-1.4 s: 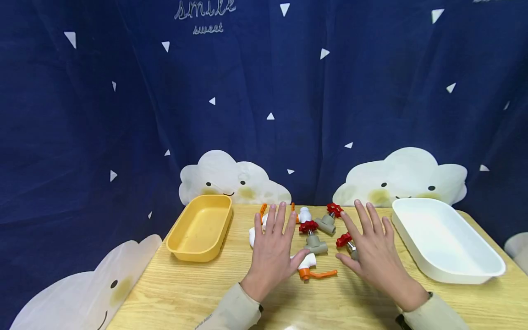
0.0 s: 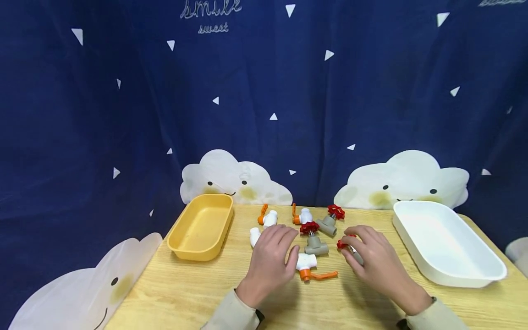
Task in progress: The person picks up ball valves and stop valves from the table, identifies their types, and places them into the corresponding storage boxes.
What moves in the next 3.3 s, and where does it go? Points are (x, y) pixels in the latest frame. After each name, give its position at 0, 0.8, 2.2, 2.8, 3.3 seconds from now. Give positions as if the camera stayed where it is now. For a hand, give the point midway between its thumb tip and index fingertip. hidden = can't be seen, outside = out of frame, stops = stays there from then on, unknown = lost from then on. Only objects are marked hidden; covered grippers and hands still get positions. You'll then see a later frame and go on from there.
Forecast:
left hand: (299, 239) (299, 243) (285, 248) (281, 248) (278, 249)
right hand: (344, 248) (352, 254) (388, 237) (416, 229) (432, 225)

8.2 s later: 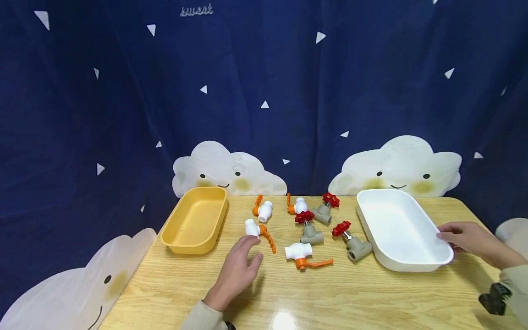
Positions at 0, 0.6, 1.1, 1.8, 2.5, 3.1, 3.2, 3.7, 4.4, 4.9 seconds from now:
white storage box: (401, 229) (385, 228) (369, 227) (365, 227) (356, 230) (347, 231) stops
white ball valve with orange lever: (302, 256) (302, 256) (302, 256) (302, 256) (296, 256) (285, 257) stops
gray stop valve with red handwheel: (353, 243) (345, 244) (331, 244) (327, 244) (317, 245) (305, 245) stops
gray stop valve with red handwheel: (309, 229) (309, 229) (309, 229) (307, 229) (298, 229) (288, 230) stops
gray stop valve with red handwheel: (325, 208) (325, 208) (321, 207) (317, 207) (311, 207) (304, 208) stops
white ball valve with orange lever: (298, 205) (298, 205) (298, 205) (298, 205) (291, 205) (285, 205) stops
right hand: (439, 233) (421, 229) (403, 229) (397, 229) (388, 234) (378, 237) (376, 234) (372, 221) (370, 225) (370, 225)

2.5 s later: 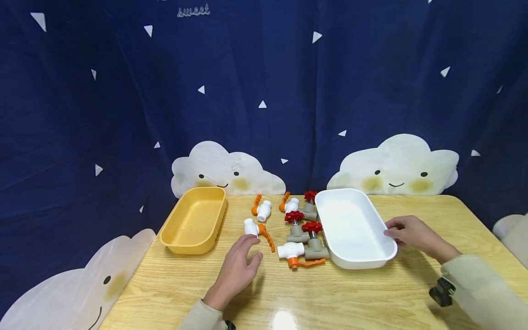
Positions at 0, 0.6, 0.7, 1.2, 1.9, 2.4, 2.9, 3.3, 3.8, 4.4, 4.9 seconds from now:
white storage box: (354, 228) (345, 229) stops
white ball valve with orange lever: (295, 255) (283, 256) (283, 256) (282, 257) stops
gray stop valve with red handwheel: (315, 244) (304, 244) (304, 244) (303, 244) stops
gray stop valve with red handwheel: (296, 228) (286, 230) stops
gray stop valve with red handwheel: (309, 206) (302, 207) stops
right hand: (386, 232) (375, 235) (374, 233) (370, 219) (368, 224) stops

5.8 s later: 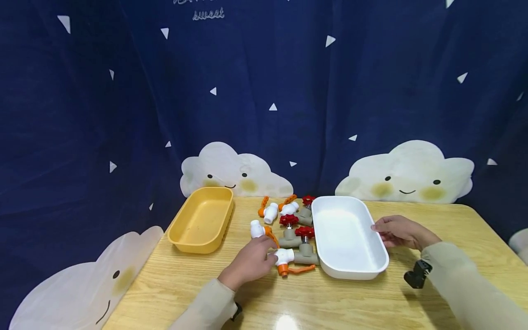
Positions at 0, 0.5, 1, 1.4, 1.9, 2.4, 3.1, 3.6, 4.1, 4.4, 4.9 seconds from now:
white ball valve with orange lever: (285, 261) (285, 261) (285, 261) (285, 261) (287, 261) (289, 261) (290, 261) (289, 262) (283, 252) (281, 249) (276, 242)
left hand: (279, 252) (282, 252) (283, 257) (284, 256) (289, 260) (289, 267) (290, 265) (289, 265) (284, 252) (281, 249) (277, 243)

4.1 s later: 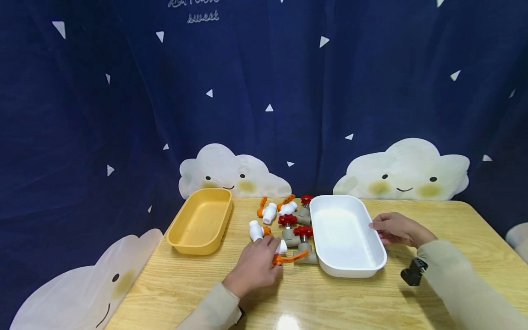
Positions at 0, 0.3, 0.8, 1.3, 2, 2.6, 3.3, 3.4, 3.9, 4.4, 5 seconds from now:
white ball valve with orange lever: (281, 251) (279, 248) (275, 242) (277, 236) (295, 226) (303, 218) (307, 216) (309, 215) (313, 205) (317, 203) (326, 202)
left hand: (282, 252) (279, 249) (275, 242) (278, 237) (298, 226) (303, 217) (308, 217) (310, 215) (314, 207) (318, 204) (325, 208)

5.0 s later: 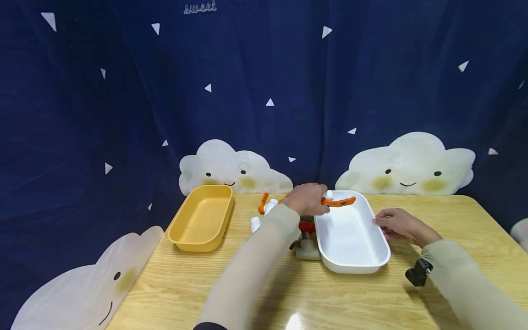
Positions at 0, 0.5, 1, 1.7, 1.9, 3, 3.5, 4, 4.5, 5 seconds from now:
white ball valve with orange lever: (328, 199) (331, 198) (336, 200) (339, 207) (339, 211) (339, 219) stops
left hand: (327, 205) (331, 205) (336, 206) (336, 210) (336, 211) (335, 215) (334, 216) (334, 214) stops

